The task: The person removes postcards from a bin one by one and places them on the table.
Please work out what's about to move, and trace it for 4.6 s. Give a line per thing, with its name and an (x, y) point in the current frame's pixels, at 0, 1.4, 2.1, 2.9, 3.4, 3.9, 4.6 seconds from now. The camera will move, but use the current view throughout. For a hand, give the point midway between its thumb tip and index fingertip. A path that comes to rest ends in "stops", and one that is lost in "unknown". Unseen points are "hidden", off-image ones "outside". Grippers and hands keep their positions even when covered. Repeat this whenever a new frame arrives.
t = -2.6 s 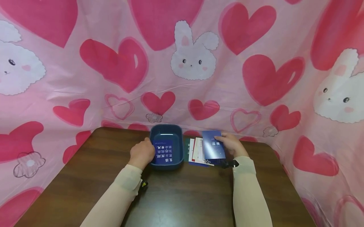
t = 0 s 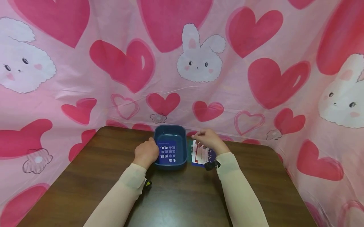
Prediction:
blue postcard with four rows of white text: (167, 154) (167, 154) (168, 151) (186, 137) (211, 139) (223, 145) (223, 153)
right hand: (193, 138) (168, 149) (171, 143) (189, 130) (212, 132) (226, 139) (229, 150)

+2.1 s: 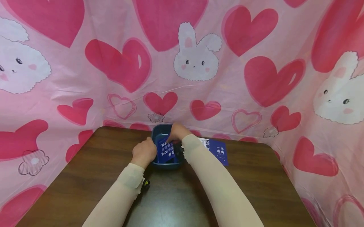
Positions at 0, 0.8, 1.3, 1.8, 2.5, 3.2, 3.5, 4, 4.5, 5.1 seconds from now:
blue postcard with four rows of white text: (166, 150) (183, 136) (209, 137) (221, 143) (221, 150) stops
right hand: (168, 142) (186, 129) (210, 130) (223, 137) (226, 148) (227, 151) (227, 150) (228, 146) (220, 135) (177, 135)

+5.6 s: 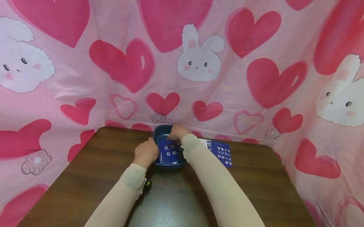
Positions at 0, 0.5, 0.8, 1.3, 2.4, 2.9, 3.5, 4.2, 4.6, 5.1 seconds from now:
blue postcard with four characters in a square: (169, 151) (169, 151) (168, 150) (171, 143) (214, 139) (224, 143) (226, 151) (224, 153) stops
right hand: (169, 140) (169, 146) (169, 145) (173, 136) (216, 134) (227, 136) (230, 146) stops

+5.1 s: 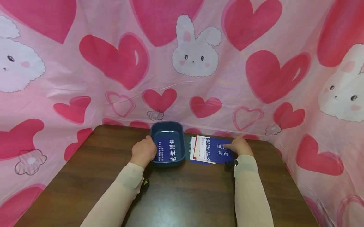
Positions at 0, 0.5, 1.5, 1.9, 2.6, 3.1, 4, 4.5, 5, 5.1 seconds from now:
blue postcard with large headline and two small lines: (168, 150) (168, 150) (168, 150) (168, 150) (165, 150) (165, 149) (180, 134) (206, 136) (224, 141) (227, 145)
right hand: (230, 145) (228, 146) (172, 131) (166, 134) (166, 141) (168, 141) (183, 128) (210, 131) (229, 136) (232, 141)

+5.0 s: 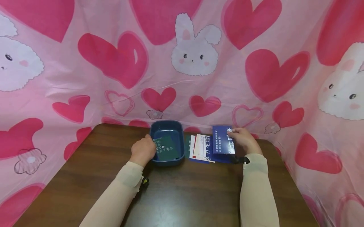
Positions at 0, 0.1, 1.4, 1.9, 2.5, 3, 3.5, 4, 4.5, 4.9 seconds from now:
blue postcard with large headline and two small lines: (224, 140) (226, 144) (226, 150) (226, 150) (224, 152) stops
green postcard with white text: (165, 148) (165, 148) (165, 148) (165, 148) (165, 148) (165, 148) (165, 148) (165, 149) (164, 145) (170, 138)
right hand: (228, 135) (231, 140) (232, 144) (233, 147) (229, 140) (195, 131) (164, 133) (166, 142) (167, 140) (173, 131)

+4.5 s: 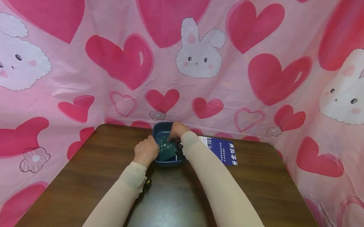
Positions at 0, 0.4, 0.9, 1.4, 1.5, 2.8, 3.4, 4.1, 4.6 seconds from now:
green postcard with white text: (166, 146) (173, 139) (195, 136) (220, 139) (222, 140) (230, 151) stops
right hand: (169, 141) (176, 132) (197, 130) (222, 133) (225, 133) (236, 148) (235, 149) (233, 144) (207, 137)

